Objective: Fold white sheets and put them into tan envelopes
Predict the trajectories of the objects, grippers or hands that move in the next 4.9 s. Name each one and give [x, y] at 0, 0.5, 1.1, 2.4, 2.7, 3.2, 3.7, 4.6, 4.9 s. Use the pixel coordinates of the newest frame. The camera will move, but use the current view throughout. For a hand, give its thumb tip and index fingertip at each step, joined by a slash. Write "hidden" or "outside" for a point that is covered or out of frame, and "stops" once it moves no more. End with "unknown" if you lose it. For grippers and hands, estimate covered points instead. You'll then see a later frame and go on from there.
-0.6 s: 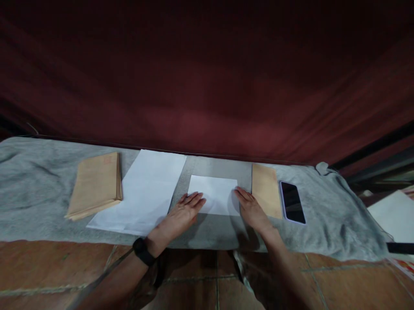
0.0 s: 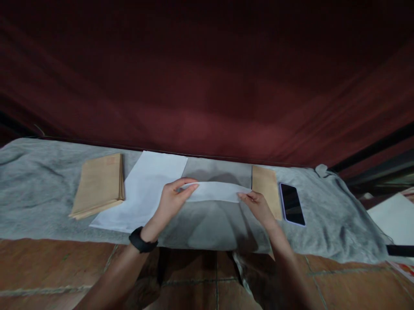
folded white paper sheet: [215, 191] [210, 201] stops
left hand: [197, 185]/[196, 184] [193, 191]/[190, 174] [194, 195]/[196, 182] [200, 199]/[193, 185] [199, 198]/[192, 185] [207, 207]/[211, 192] [208, 200]/[204, 186] [198, 198]/[189, 184] [209, 214]/[212, 195]
right hand: [239, 195]/[236, 199] [233, 196]/[232, 201] [238, 195]/[239, 191] [222, 202]/[231, 188] [224, 201]/[235, 188] [211, 202]/[212, 189] [216, 199]/[221, 186] [226, 202]/[238, 188] [213, 208]/[217, 192]

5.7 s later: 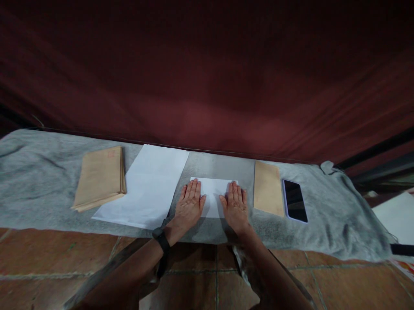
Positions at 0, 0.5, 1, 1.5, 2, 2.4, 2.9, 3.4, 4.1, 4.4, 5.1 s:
left hand: [203, 198]/[200, 182] [212, 200]/[215, 183] [208, 193]/[206, 180] [202, 193]/[197, 179] [202, 197]/[198, 182] [209, 211]/[213, 194] [205, 202]/[202, 186] [207, 196]/[203, 180] [210, 195]/[212, 181] [210, 192]/[207, 179] [204, 193]/[196, 179]
right hand: [222, 197]/[231, 184] [213, 194]/[215, 182] [216, 192]/[222, 180] [224, 195]/[232, 182] [225, 198]/[236, 185] [212, 207]/[216, 192] [219, 202]/[228, 187] [222, 195]/[230, 182] [215, 192]/[219, 181] [217, 192]/[223, 180] [224, 195]/[233, 181]

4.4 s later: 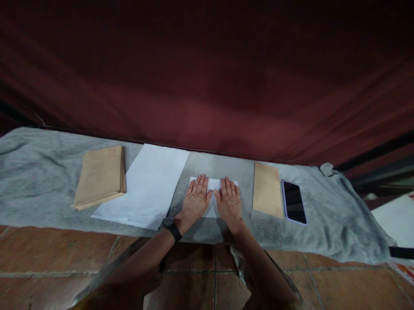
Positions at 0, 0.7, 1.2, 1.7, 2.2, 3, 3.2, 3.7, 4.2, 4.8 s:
left hand: [210, 192]/[207, 179] [204, 193]/[196, 179] [201, 195]/[192, 181] [209, 206]/[210, 189] [208, 205]/[211, 190] [210, 196]/[212, 183] [210, 195]/[208, 181] [206, 193]/[200, 180] [206, 195]/[195, 181] [209, 205]/[210, 187]
right hand: [217, 192]/[222, 180] [223, 195]/[232, 182] [225, 197]/[236, 184] [214, 203]/[218, 187] [213, 202]/[216, 188] [215, 194]/[218, 182] [217, 194]/[220, 182] [221, 195]/[228, 182] [224, 196]/[233, 183] [216, 202]/[222, 186]

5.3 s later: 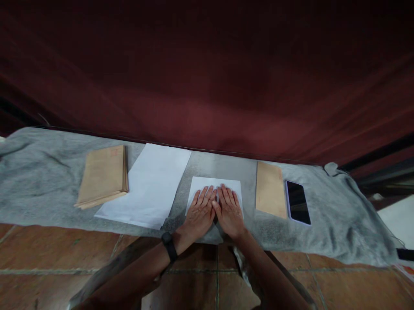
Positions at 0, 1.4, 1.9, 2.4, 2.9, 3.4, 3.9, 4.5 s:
folded white paper sheet: [215, 197] [215, 197] [215, 197] [215, 197] [215, 198] [216, 189] [215, 186] [213, 195]
left hand: [212, 207]/[216, 192] [207, 193]/[202, 180] [206, 194]/[198, 178] [200, 189]/[198, 178] [200, 183]/[203, 177] [206, 173]/[207, 176] [196, 197]/[199, 201] [195, 212]/[202, 216]
right hand: [215, 203]/[218, 189] [222, 194]/[228, 182] [226, 196]/[235, 183] [225, 195]/[231, 183] [233, 187]/[228, 177] [238, 180]/[234, 178] [237, 203]/[231, 203] [240, 213]/[235, 215]

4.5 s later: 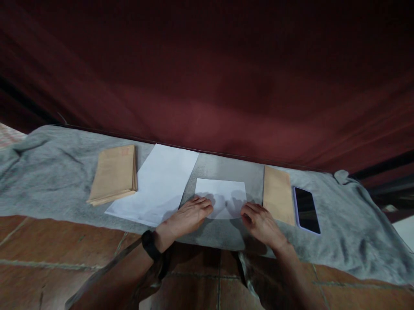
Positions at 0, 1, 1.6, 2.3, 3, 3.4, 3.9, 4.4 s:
left hand: [202, 214]/[208, 218] [212, 208]/[213, 210] [218, 202]/[223, 184] [214, 195]/[209, 180] [217, 206]/[222, 190] [213, 200]/[209, 185] [208, 196]/[202, 181] [216, 204]/[220, 189]
right hand: [246, 217]/[242, 219] [241, 209]/[238, 212] [219, 195]/[221, 184] [230, 198]/[236, 185] [219, 203]/[223, 188] [226, 202]/[232, 188] [234, 200]/[246, 188] [220, 202]/[224, 188]

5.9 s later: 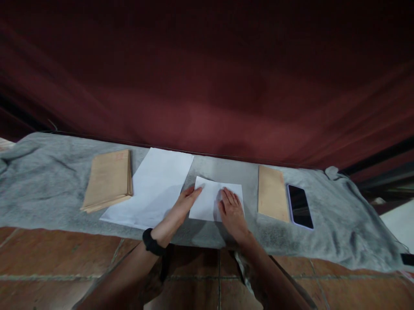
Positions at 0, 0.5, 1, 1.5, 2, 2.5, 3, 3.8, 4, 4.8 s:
folded white paper sheet: [217, 201] [231, 201] [228, 208] [223, 205] [219, 198] stops
left hand: [203, 189]/[203, 188] [220, 196]/[225, 197] unknown
right hand: [221, 203]/[221, 191] [246, 188]/[235, 190] [232, 202]/[227, 200] [232, 196]/[232, 188] [235, 197]/[234, 188] [237, 198]/[237, 187] [214, 213]/[219, 196] [227, 213]/[235, 198] [230, 208]/[233, 194] [221, 207]/[224, 193]

